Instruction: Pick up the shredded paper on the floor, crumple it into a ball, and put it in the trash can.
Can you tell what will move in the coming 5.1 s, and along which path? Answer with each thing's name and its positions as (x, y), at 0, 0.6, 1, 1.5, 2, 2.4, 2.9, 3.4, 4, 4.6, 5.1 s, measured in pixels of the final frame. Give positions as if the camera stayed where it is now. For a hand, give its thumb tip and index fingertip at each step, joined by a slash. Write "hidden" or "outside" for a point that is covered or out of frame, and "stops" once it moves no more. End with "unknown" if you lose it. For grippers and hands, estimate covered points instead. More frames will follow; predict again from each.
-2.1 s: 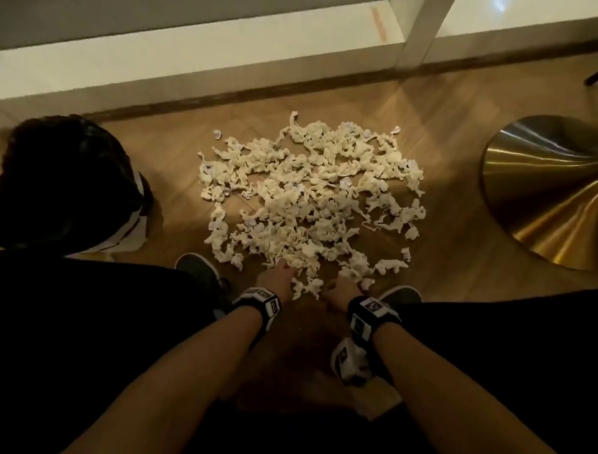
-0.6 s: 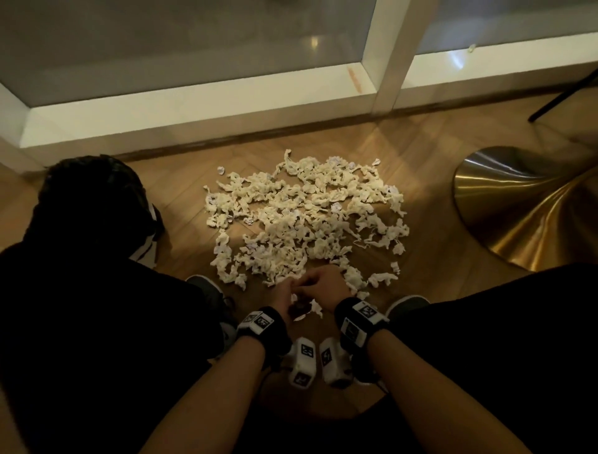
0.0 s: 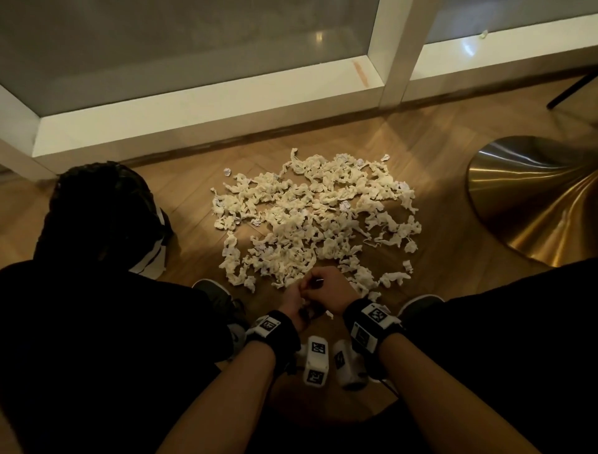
wad of shredded white paper: (305, 286) (295, 288) (312, 278) (301, 282) (287, 255) (214, 214) hidden hidden hidden hidden hidden
wad of shredded white paper: hidden hidden hidden hidden hidden hidden hidden hidden hidden (286, 267) (297, 276)
left hand: (306, 283)/(322, 284) (292, 274)/(310, 281) (312, 263)/(320, 275) (296, 272)/(305, 274) (284, 245)/(287, 256) (232, 216)/(232, 227) unknown
right hand: (304, 294)/(302, 291) (292, 309)/(294, 294) (310, 282)/(307, 283) (296, 286)/(289, 270) (277, 264)/(277, 247) (268, 264)/(259, 249) unknown

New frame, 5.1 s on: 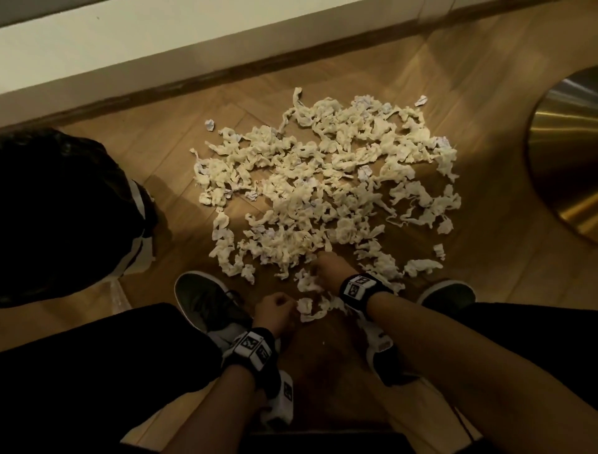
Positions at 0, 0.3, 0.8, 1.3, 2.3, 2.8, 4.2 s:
wad of shredded white paper: (306, 281) (298, 303) (294, 341) (306, 349) (299, 345) (295, 340) (293, 336)
left hand: (290, 302)/(297, 309) (291, 285)/(300, 290) (294, 293)/(309, 305) (308, 301)/(326, 307) (300, 289)/(323, 299) (297, 292)/(311, 304) (299, 282)/(313, 288)
right hand: (317, 276)/(311, 272) (303, 299)/(303, 292) (293, 333)/(296, 331) (308, 327)/(302, 318) (300, 330)/(292, 316) (295, 324)/(292, 324) (293, 327)/(288, 304)

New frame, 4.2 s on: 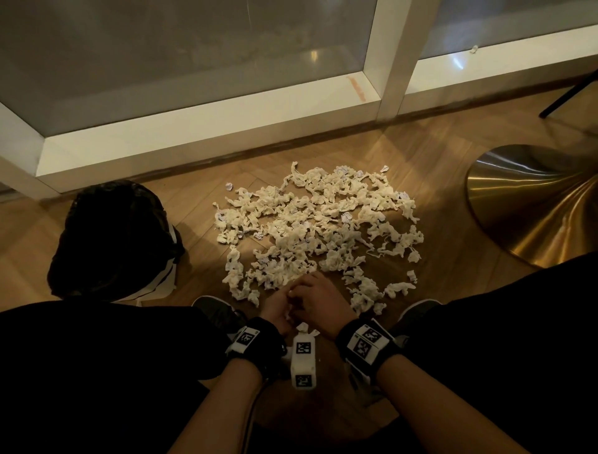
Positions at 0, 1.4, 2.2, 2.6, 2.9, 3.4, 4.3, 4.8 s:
wad of shredded white paper: (291, 300) (287, 286) (97, 222) hidden hidden hidden hidden hidden
wad of shredded white paper: hidden hidden hidden hidden hidden (307, 269) (315, 283) (312, 298)
left hand: (295, 281)/(306, 287) (303, 276)/(292, 296) (95, 225)/(98, 227) (120, 212)/(112, 208) (243, 248)/(248, 253) (291, 291)/(303, 262) (308, 277)/(301, 268) (313, 306)/(315, 303)
right hand: (291, 310)/(288, 294) (298, 294)/(307, 287) (314, 305)/(321, 308) (311, 305)/(320, 320) (320, 315)/(326, 322) (319, 317)/(320, 323) (319, 284)/(323, 282) (311, 310)/(314, 286)

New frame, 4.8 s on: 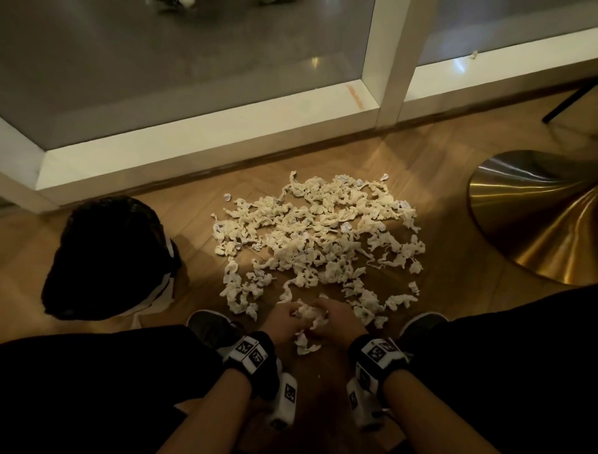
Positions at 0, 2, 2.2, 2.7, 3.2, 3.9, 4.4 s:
wad of shredded white paper: (309, 315) (301, 324) (300, 320) (285, 311) (293, 305) (292, 302) (280, 305)
left hand: (310, 324)/(312, 320) (304, 314)/(320, 312) (303, 308)/(321, 311) unknown
right hand: (308, 328)/(311, 302) (297, 306)/(299, 318) (298, 307)/(298, 307) (280, 318)/(276, 291) (288, 309)/(290, 305) (288, 308)/(288, 303) (280, 325)/(273, 311)

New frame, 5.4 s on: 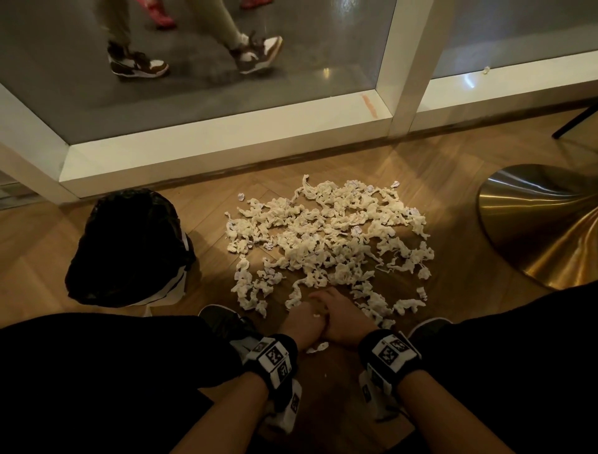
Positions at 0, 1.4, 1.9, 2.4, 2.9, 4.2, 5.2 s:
wad of shredded white paper: (319, 312) (310, 306) (299, 297) (139, 226) hidden hidden hidden
left hand: (319, 311)/(322, 311) (308, 273)/(323, 298) (303, 271)/(312, 293) (130, 205)/(147, 227) (88, 228)/(92, 231) (253, 288)/(250, 274) (292, 304)/(283, 298)
right hand: (310, 334)/(308, 296) (303, 303)/(305, 320) (303, 288)/(289, 302) (314, 331)/(317, 336) (318, 332)/(321, 329) (317, 336)/(312, 337) (308, 315)/(299, 291)

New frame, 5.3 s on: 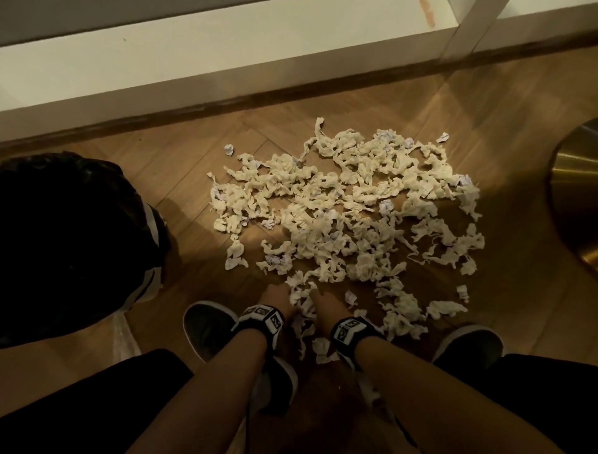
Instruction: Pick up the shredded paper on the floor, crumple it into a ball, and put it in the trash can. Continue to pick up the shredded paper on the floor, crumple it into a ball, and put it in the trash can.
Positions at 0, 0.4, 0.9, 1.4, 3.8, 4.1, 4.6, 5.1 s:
wad of shredded white paper: (301, 299) (309, 305) (338, 314) (338, 363) (334, 370) (332, 364) (326, 350) (322, 348)
left hand: (299, 305)/(287, 297) (304, 298)/(302, 299) (332, 303)/(342, 313) (362, 342)/(353, 331) unknown
right hand: (312, 316)/(312, 290) (307, 310)/(304, 306) (335, 316)/(341, 310) (348, 391)/(342, 350) (333, 373)/(323, 361) (330, 380)/(327, 366) (327, 385)/(318, 369) (325, 368)/(317, 337)

